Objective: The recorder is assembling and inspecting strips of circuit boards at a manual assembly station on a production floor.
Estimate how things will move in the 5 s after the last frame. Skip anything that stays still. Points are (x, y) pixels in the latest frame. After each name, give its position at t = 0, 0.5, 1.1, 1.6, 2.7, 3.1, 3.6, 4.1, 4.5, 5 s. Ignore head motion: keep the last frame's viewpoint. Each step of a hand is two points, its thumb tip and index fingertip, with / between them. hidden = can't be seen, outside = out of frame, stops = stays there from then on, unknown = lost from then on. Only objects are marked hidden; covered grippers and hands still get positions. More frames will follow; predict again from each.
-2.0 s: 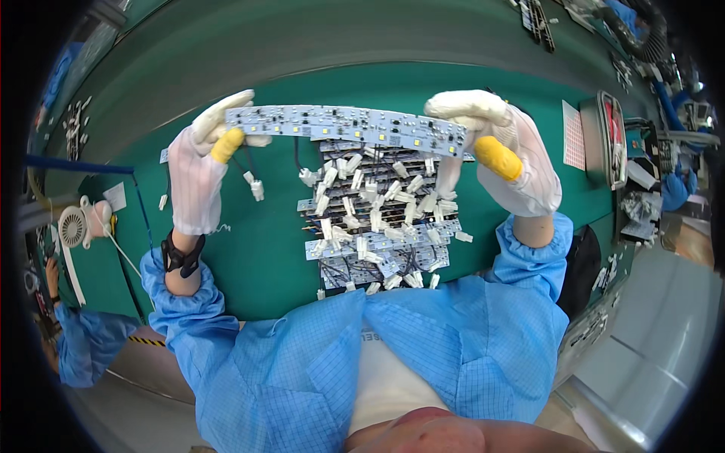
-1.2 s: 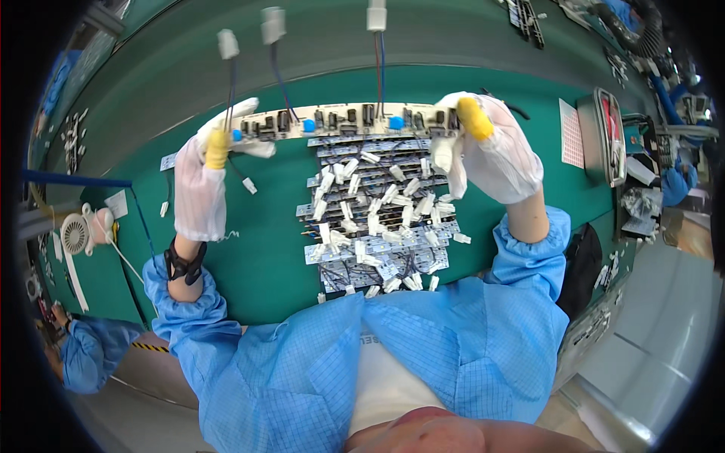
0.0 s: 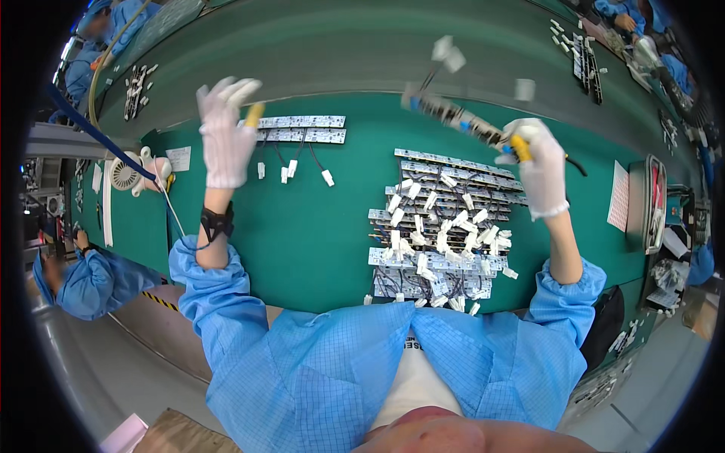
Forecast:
LED circuit board strip with wires: (462, 120) (436, 165) (438, 153) (431, 152) (418, 175) (417, 174) (431, 162) (434, 152) (438, 147) (431, 150)
cutting pliers with green-yellow handles: (572, 163) (572, 163) hidden hidden (426, 151) (420, 151) (571, 173) stops
left hand: (255, 111)/(260, 89) (365, 164)/(379, 141) (359, 193)/(364, 133) (350, 176)/(355, 131) (369, 176)/(369, 153) (375, 174)/(366, 155) (360, 168)/(357, 137) (356, 177)/(353, 127) (354, 180)/(353, 126) (347, 166)/(348, 129)
right hand: (517, 147)/(509, 138) (501, 167)/(503, 133) (548, 153)/(525, 130) (560, 170)/(528, 139) (443, 181)/(463, 128) (441, 173)/(456, 120) (562, 185)/(581, 157) (575, 166)/(536, 121) (557, 156)/(531, 126) (560, 172)/(533, 134)

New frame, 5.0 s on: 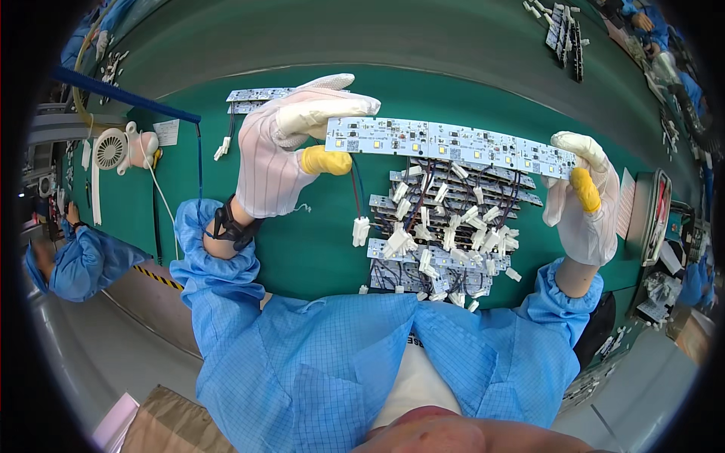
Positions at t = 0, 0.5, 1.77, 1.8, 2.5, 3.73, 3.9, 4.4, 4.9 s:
LED circuit board strip with wires: (453, 142) (472, 148) (451, 130) (452, 131) (462, 134) (453, 133) (444, 116) (309, 80) (309, 80)
bunch of wired circuit board strips: (564, 40) (564, 40) (564, 40) (564, 40) (564, 40) (564, 40) (564, 40) (508, 8) (494, 46)
left hand: (356, 152)/(359, 108) (342, 152)/(346, 91) (355, 124)/(353, 77) (354, 122)/(351, 76) (352, 97)/(353, 68) (319, 100)/(349, 98) (326, 92)/(359, 87) (284, 79)/(288, 55) (371, 127)/(376, 89)
right hand: (587, 186)/(560, 137) (572, 187)/(551, 147) (570, 188)/(547, 138) (569, 190)/(546, 140) (578, 203)/(535, 143) (576, 171)/(531, 148) (560, 162)/(523, 129) (487, 19)/(533, 13) (523, 86)/(513, 67)

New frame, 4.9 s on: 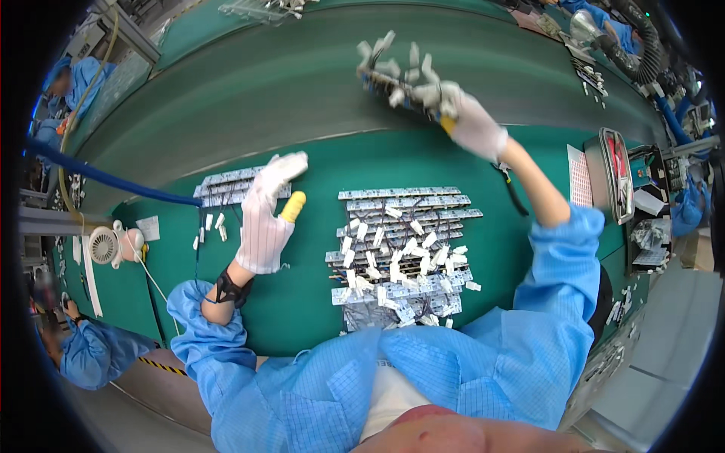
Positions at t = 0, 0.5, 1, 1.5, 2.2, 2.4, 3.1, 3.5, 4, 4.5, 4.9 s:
LED circuit board strip with wires: hidden hidden (386, 206) (377, 192) (382, 192) (378, 189) (379, 193) (384, 186) (375, 186) (367, 184) (368, 184)
bunch of wired circuit board strips: (404, 88) (398, 162) stops
left hand: (310, 196)/(305, 164) (351, 217)/(354, 183) (325, 273)/(312, 176) (292, 213)/(296, 175) (318, 232)/(306, 183) (315, 240)/(299, 187) (299, 216)/(292, 178) (288, 192)/(283, 162) (286, 215)/(274, 163) (305, 226)/(292, 172) (297, 228)/(297, 176)
right hand: (441, 114)/(427, 100) (456, 153)/(452, 124) (472, 191)/(459, 159) (447, 211)/(452, 160) (467, 199)/(462, 154) (481, 188)/(460, 146) (486, 202)/(464, 161) (475, 214)/(449, 166) (486, 201)/(457, 153) (481, 184)/(456, 145) (479, 178)/(455, 142)

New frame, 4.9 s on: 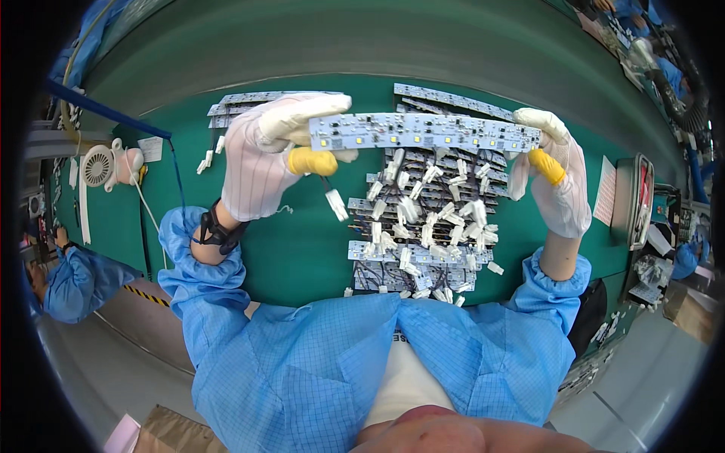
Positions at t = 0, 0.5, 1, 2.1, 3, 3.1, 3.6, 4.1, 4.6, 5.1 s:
LED circuit board strip with wires: (428, 131) (433, 127) (425, 131) (412, 108) hidden hidden hidden hidden hidden hidden
LED circuit board strip with wires: (455, 100) (455, 100) (455, 100) (455, 100) (458, 100) (453, 101) (461, 65) (419, 146) (437, 139) (435, 138)
bunch of wired circuit board strips: hidden hidden hidden hidden (226, 36) (220, 23) (238, 10) stops
left hand: (337, 164)/(344, 104) (334, 114)/(334, 75) (320, 167)/(334, 102) (313, 108)/(338, 76) (215, 59)/(211, 47) (214, 34)/(212, 31) (304, 62)/(351, 57) (358, 168)/(355, 112) (351, 180)/(351, 115) (341, 154)/(342, 106)
right hand: (545, 159)/(519, 115) (545, 193)/(518, 132) (543, 156)/(507, 111) (541, 150)/(504, 126) (539, 118)/(519, 87) (531, 115)/(512, 87) (527, 117)/(523, 101) (518, 153)/(503, 128) (556, 155)/(527, 118) (559, 163)/(533, 123)

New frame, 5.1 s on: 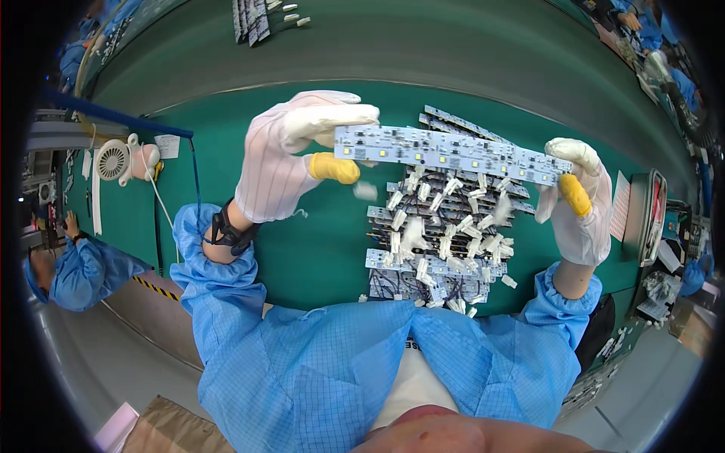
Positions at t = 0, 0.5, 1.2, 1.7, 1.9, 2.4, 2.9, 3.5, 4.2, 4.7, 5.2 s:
LED circuit board strip with wires: (455, 151) (454, 155) (425, 150) (420, 166) (423, 168) (425, 172) (440, 150) (448, 143) (447, 146) (447, 140) (441, 138)
cutting pliers with green-yellow handles: (596, 193) (596, 193) (596, 193) (526, 188) (516, 188) (513, 189) hidden hidden (594, 187) stops
left hand: (363, 166)/(365, 117) (347, 152)/(348, 104) (326, 120)/(344, 104) (350, 152)/(348, 117) (351, 160)/(353, 119) (357, 159)/(358, 119) (346, 134)/(358, 102) (354, 155)/(359, 109) (341, 114)/(350, 93) (340, 130)/(345, 89) (362, 163)/(367, 108)
right hand: (577, 182)/(552, 139) (565, 198)/(545, 153) (539, 192)/(570, 148) (523, 203)/(536, 174) (510, 209)/(529, 174) (519, 199)/(528, 175) (552, 170)/(557, 137) (569, 177)/(544, 139) (569, 200)/(533, 152) (582, 194)/(538, 138) (558, 171)/(534, 131)

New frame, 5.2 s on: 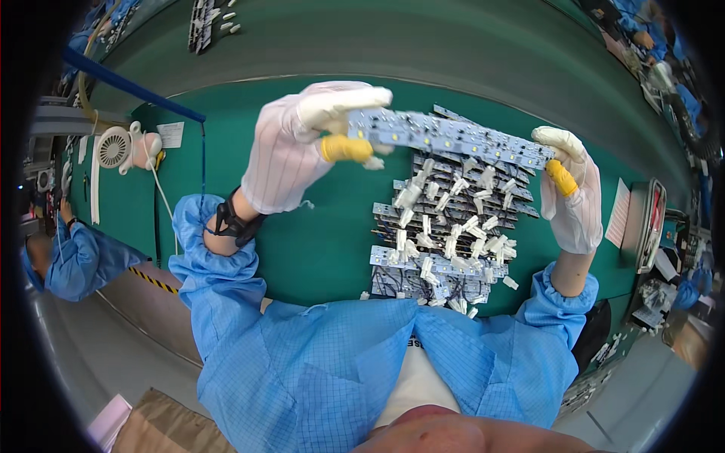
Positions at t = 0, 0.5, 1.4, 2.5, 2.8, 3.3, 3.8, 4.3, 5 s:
LED circuit board strip with wires: (453, 136) (450, 138) (446, 132) (435, 133) (290, 112) stops
LED circuit board strip with wires: hidden hidden (493, 126) (493, 126) (476, 128) (452, 140) (459, 140) (467, 148) (465, 152)
left hand: (374, 155)/(381, 102) (371, 158)/(379, 98) (356, 134)/(371, 99) (323, 85)/(355, 92) (240, 93)/(243, 84) (384, 148)/(403, 126) (386, 158)/(386, 103) (381, 177)/(380, 121) (375, 178)/(377, 114)
right hand: (565, 173)/(541, 134) (561, 167)/(539, 133) (566, 164)/(532, 135) (523, 174)/(511, 124) (523, 145)/(523, 135) (516, 160)/(542, 114) (570, 179)/(543, 136) (578, 171)/(545, 135) (571, 176)/(553, 142)

